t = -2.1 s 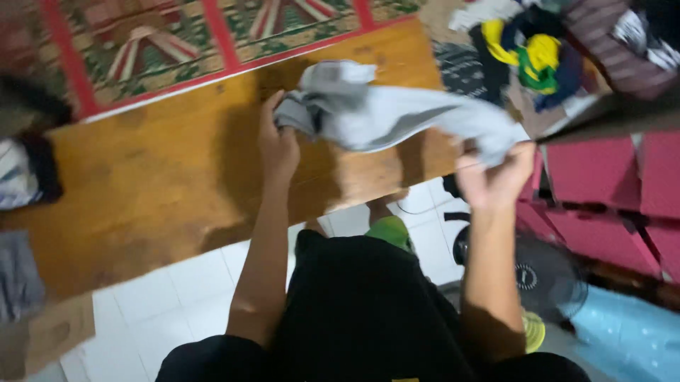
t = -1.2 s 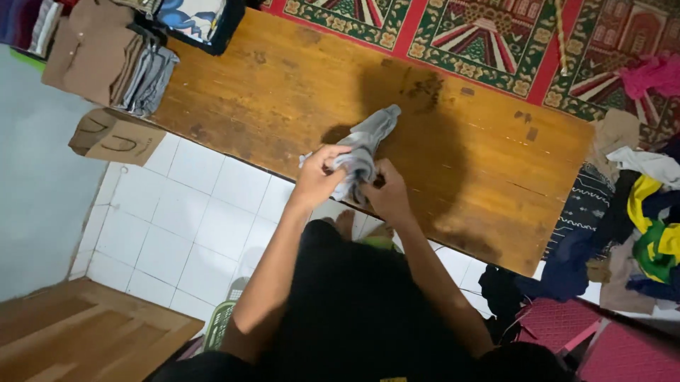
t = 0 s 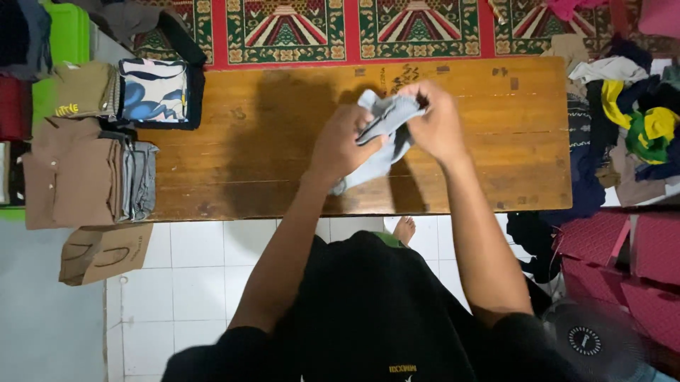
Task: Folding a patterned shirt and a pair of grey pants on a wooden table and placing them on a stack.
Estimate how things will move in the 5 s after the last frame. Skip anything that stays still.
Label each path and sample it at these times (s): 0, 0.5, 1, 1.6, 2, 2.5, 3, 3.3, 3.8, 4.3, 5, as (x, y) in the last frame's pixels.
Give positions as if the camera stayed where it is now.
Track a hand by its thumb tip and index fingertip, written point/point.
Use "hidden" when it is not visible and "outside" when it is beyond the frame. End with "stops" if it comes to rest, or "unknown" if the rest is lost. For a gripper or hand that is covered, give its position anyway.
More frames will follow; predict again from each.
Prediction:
light grey pants: (382, 133) (376, 105) (395, 128) (416, 144) (435, 160) (443, 164) (441, 173) (432, 170) (428, 161) (415, 150) (375, 133)
left hand: (382, 141)/(368, 120) (382, 114)/(380, 103) (406, 192)/(413, 186) (414, 161)/(403, 143) (415, 202)/(417, 200) (425, 212)/(421, 208) (421, 168)/(414, 171) (415, 170)/(403, 172) (414, 176)/(402, 177) (397, 131)/(392, 127) (286, 100)/(284, 103)
right hand: (408, 107)/(403, 99) (406, 125)/(409, 126) (404, 113)/(397, 110) (403, 113)/(404, 114) (402, 111)/(407, 114) (404, 101)/(413, 110) (425, 92)/(431, 108) (410, 108)/(412, 101) (400, 118)/(404, 108) (386, 133)/(389, 119) (477, 165)/(473, 155)

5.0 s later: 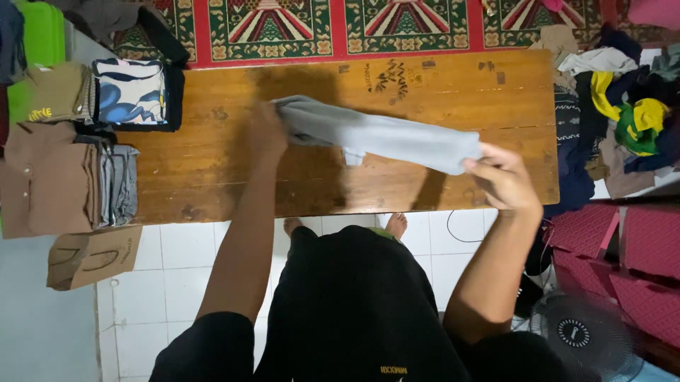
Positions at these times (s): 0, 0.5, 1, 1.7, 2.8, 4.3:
light grey pants: (367, 133) (367, 133) (374, 142) (389, 144) (401, 121) (435, 158)
left hand: (276, 99)/(275, 102) (261, 124)/(262, 129) (266, 130)/(264, 133) (296, 118)/(289, 111) (392, 174)/(428, 153) (417, 221)/(413, 218)
right hand: (469, 165)/(464, 155) (494, 136)/(510, 128) (499, 150)/(516, 142) (533, 151)/(534, 148) (389, 132)/(395, 116) (412, 95)/(404, 90)

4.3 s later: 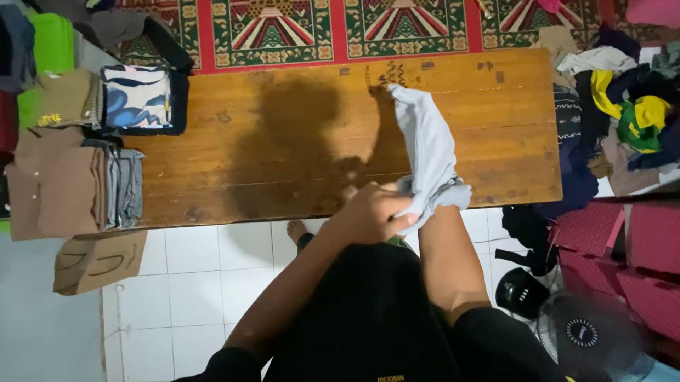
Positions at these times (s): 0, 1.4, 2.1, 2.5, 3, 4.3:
light grey pants: (429, 157) (430, 155) (403, 162) (360, 138) (361, 137) (356, 144)
left hand: (412, 219)/(409, 217) (438, 201)/(429, 199) (376, 138)/(377, 131) (296, 116)/(293, 115) (276, 127)/(265, 130) (353, 163)/(348, 158)
right hand: (406, 95)/(397, 90) (408, 108)/(397, 107) (362, 127)/(369, 136) (420, 158)/(415, 147) (473, 136)/(486, 132) (434, 164)/(439, 151)

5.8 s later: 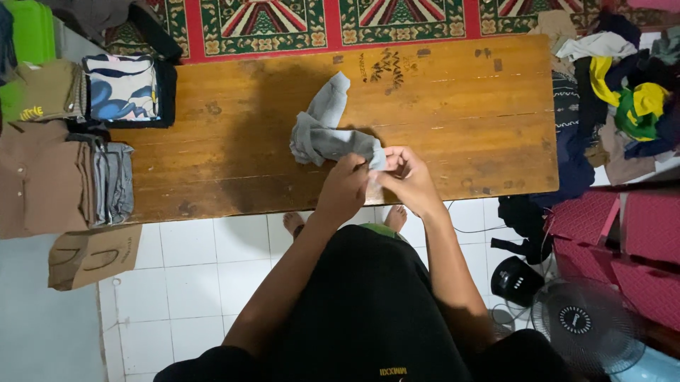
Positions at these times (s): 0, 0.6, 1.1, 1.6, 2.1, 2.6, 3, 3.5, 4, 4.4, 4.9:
light grey pants: (327, 133) (353, 160) (389, 148) (340, 137) (364, 147) (383, 128) (434, 81) (341, 137) (320, 147) (318, 148) (329, 150)
left hand: (366, 181)/(369, 170) (313, 156)/(295, 160) (296, 131)/(295, 131) (359, 181)/(359, 139) (349, 150)/(342, 148) (376, 99)/(374, 81) (408, 34)/outside (280, 127)/(286, 120) (283, 176)/(272, 167) (276, 174)/(273, 177) (288, 182)/(285, 186)
right hand: (372, 178)/(379, 156) (458, 189)/(450, 179) (541, 146)/(560, 136) (371, 153)/(373, 136) (392, 147)/(396, 145) (423, 140)/(428, 138) (493, 107)/(505, 94) (297, 207)/(309, 194) (395, 186)/(408, 178) (424, 185)/(423, 187) (426, 177)/(428, 174)

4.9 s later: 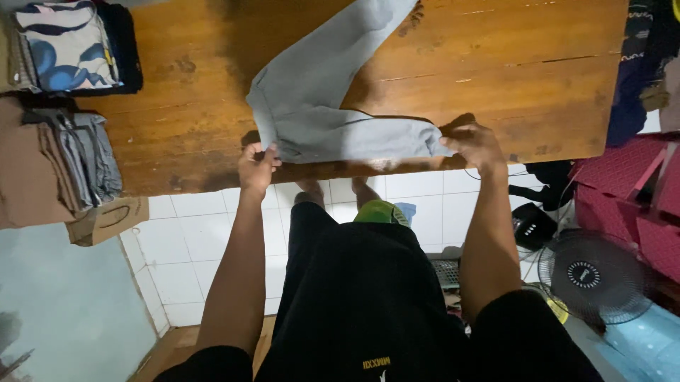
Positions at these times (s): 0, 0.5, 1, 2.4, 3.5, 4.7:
light grey pants: (321, 103) (327, 110) (329, 113) (324, 122) (326, 128) (321, 126)
left hand: (273, 144)/(272, 148) (281, 161)/(278, 161) (282, 165)/(281, 169) (293, 179)/(282, 149) (284, 169)/(268, 159) (268, 139)/(265, 140)
right hand: (442, 138)/(445, 134) (453, 127)/(461, 118) (460, 129)/(460, 126) (455, 127)/(455, 115) (410, 125)/(422, 95) (357, 6)/(366, 5)

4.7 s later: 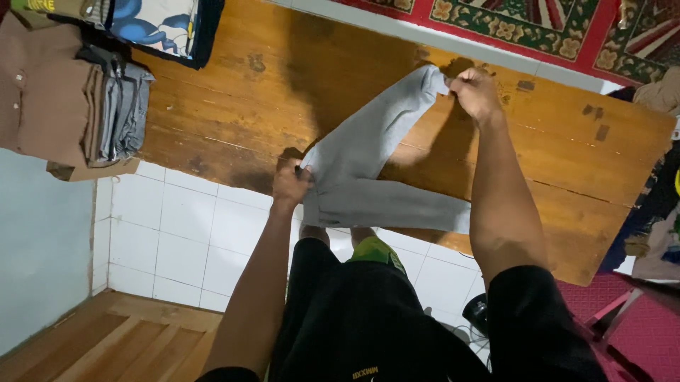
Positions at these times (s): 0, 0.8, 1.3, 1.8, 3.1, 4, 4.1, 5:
light grey pants: (364, 175) (371, 184) (371, 183) (367, 165) (374, 163) (376, 141) (373, 154) (376, 169)
left hand: (310, 167)/(305, 165) (310, 169)/(305, 162) (307, 173)/(304, 167) (308, 185)/(286, 171) (294, 188)/(291, 186) (294, 153)/(281, 138) (292, 150)/(282, 135) (338, 195)/(334, 148)
right hand: (443, 83)/(451, 86) (472, 137)/(485, 121) (473, 145)/(472, 135) (430, 186)/(434, 177) (490, 181)/(486, 175) (470, 135)/(481, 133) (471, 164)/(481, 162) (469, 183)/(481, 186)

